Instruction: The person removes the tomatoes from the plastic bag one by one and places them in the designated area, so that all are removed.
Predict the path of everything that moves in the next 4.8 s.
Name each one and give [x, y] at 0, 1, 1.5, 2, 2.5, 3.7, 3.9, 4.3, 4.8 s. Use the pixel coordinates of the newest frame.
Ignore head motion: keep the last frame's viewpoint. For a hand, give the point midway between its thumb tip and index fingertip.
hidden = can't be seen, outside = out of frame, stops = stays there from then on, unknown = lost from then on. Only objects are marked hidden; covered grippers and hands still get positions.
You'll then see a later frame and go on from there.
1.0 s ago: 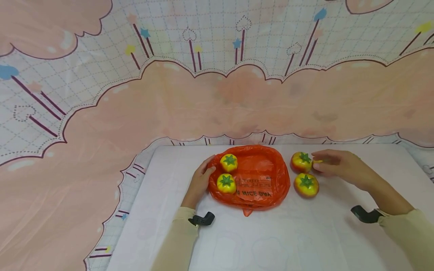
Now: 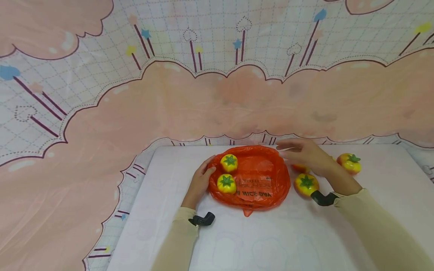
right hand: [273, 151] [243, 153] [234, 154] [229, 156] [225, 157] stops

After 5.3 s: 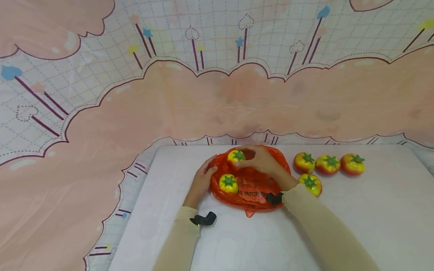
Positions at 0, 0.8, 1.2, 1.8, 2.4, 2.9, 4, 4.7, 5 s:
yellow-red tomato: [236, 160] [253, 153] [264, 152] [286, 153] [304, 157] [320, 160] [337, 175] [338, 181] [338, 182]
right hand: [230, 157] [248, 150] [259, 149] [282, 151] [303, 152] [317, 156] [335, 171] [335, 177] [335, 178]

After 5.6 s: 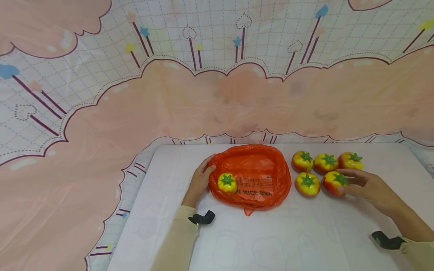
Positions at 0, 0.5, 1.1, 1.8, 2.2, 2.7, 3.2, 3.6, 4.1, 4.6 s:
right hand: [332, 180] [331, 180] [331, 181] [332, 180] [333, 177] [333, 171] [332, 164] [324, 160] [309, 157] [294, 156]

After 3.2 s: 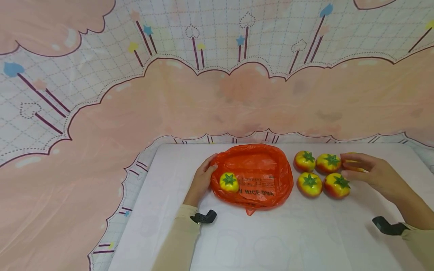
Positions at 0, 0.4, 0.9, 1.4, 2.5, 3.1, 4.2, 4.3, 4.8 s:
right hand: [335, 164] [326, 160] [312, 157] [296, 156] [265, 154] [248, 158] [228, 168] [227, 168] [223, 171]

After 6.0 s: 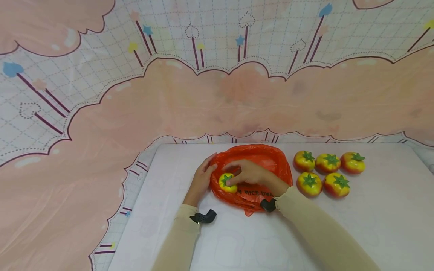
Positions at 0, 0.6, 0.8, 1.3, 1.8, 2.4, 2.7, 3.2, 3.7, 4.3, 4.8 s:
yellow-red tomato: [228, 183] [228, 184] [228, 184] [229, 183] [232, 181] [239, 178] [243, 176] [252, 173] [267, 170] [285, 170] [302, 169]
right hand: [219, 177] [219, 181] [219, 181] [221, 179] [224, 177] [231, 172] [235, 170] [245, 167] [261, 164] [280, 163] [297, 163]

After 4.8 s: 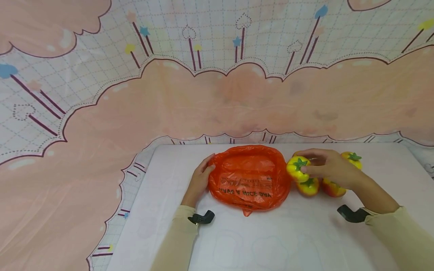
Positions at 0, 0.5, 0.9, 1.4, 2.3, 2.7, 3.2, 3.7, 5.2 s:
yellow-red tomato: [299, 169] [313, 168] [322, 167] [334, 168] [356, 174] [361, 178] [363, 183] [362, 184] [360, 185]
right hand: [294, 163] [310, 162] [319, 161] [331, 162] [354, 166] [360, 170] [364, 175] stops

